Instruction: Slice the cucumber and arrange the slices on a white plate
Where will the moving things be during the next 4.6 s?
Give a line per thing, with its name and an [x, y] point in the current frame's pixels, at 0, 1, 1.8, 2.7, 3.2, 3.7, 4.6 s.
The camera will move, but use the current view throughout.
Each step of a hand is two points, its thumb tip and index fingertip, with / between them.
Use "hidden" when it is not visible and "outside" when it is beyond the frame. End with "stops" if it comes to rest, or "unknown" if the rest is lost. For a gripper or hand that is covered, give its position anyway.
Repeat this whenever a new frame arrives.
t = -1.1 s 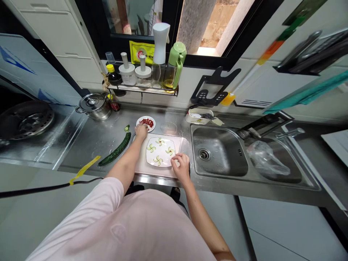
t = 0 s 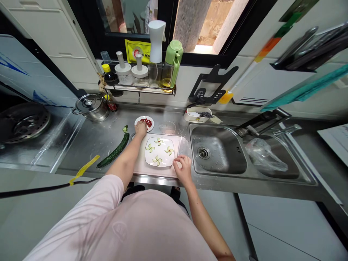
left hand: [146, 126]/[146, 125] [153, 130]/[152, 127] [158, 150]/[160, 144] [156, 152]/[158, 145] [154, 156]/[155, 152] [154, 158]/[156, 155] [156, 159]/[157, 156]
right hand: [175, 162]/[174, 162] [170, 150]/[169, 151] [161, 151]/[160, 151] [160, 154]/[159, 154] [160, 159]/[159, 159] stops

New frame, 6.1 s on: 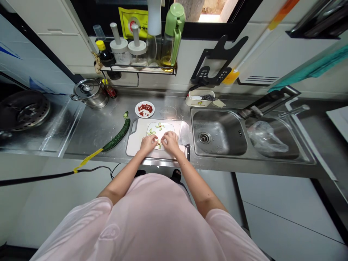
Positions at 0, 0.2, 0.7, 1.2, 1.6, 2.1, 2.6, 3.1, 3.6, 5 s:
left hand: [157, 141]/[158, 139] [155, 140]/[155, 137] [151, 133]/[151, 130] [141, 118]/[141, 116] [138, 114]/[139, 112] [142, 111]/[141, 111] [143, 111]/[142, 111] [146, 110]/[147, 111] [160, 128]/[159, 129] [161, 142]/[160, 143]
right hand: [163, 140]/[162, 140] [165, 137]/[165, 137] [170, 138]/[169, 139] [171, 140]/[171, 141] [172, 139]/[171, 140] [173, 140]/[172, 141] [174, 140]/[174, 141] [173, 140]/[172, 140] [169, 136]/[167, 136] [162, 142]/[161, 141]

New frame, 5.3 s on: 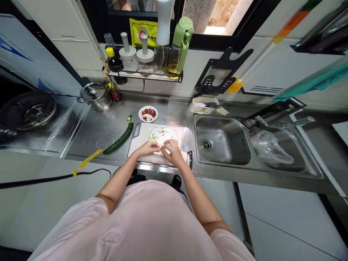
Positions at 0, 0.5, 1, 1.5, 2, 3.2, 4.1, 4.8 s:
small red chili piece: [161, 149] [158, 143] [155, 137] [154, 137] [154, 137] [154, 137] hidden [154, 138]
left hand: [161, 150]/[160, 151] [154, 141]/[154, 139] [147, 134]/[146, 131] [151, 136]/[150, 131] [152, 136]/[150, 131] [153, 137]/[151, 131] [152, 137]/[151, 131] [148, 143]/[146, 138]
right hand: [163, 150]/[161, 150] [160, 143]/[159, 144] [157, 137]/[156, 138] [156, 137]/[156, 139] [156, 137]/[156, 138] [157, 137]/[156, 138] [157, 137]/[157, 138] [180, 149]/[179, 148]

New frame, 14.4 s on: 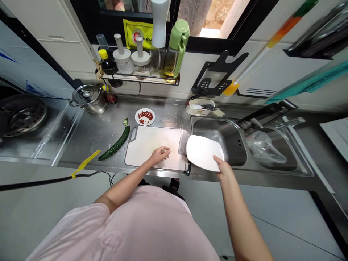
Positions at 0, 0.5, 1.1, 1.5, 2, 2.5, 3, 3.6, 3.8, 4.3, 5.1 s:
empty white square plate: [205, 153] [178, 132] [168, 121] stops
long green cucumber: [117, 146] [117, 146] [117, 146] [117, 146] [117, 146] [117, 146] [117, 146] [116, 146] [119, 144] [132, 147] [134, 148]
left hand: [170, 151]/[170, 150] [166, 140]/[165, 136] [160, 127]/[159, 124] [158, 126]/[158, 123] [158, 126]/[157, 123] [157, 125]/[155, 123] [137, 131]/[133, 127] [128, 136]/[124, 132] [132, 138]/[128, 132] [146, 150]/[146, 142] [152, 151]/[152, 147]
right hand: [212, 157]/[212, 154] [186, 137]/[188, 135] [177, 128]/[178, 125] [176, 127]/[177, 125] [176, 127]/[179, 125] [177, 126]/[181, 124] [188, 144]/[189, 144] [185, 157]/[190, 152] [185, 157]/[190, 152] [187, 158]/[191, 153] [181, 155]/[182, 157]

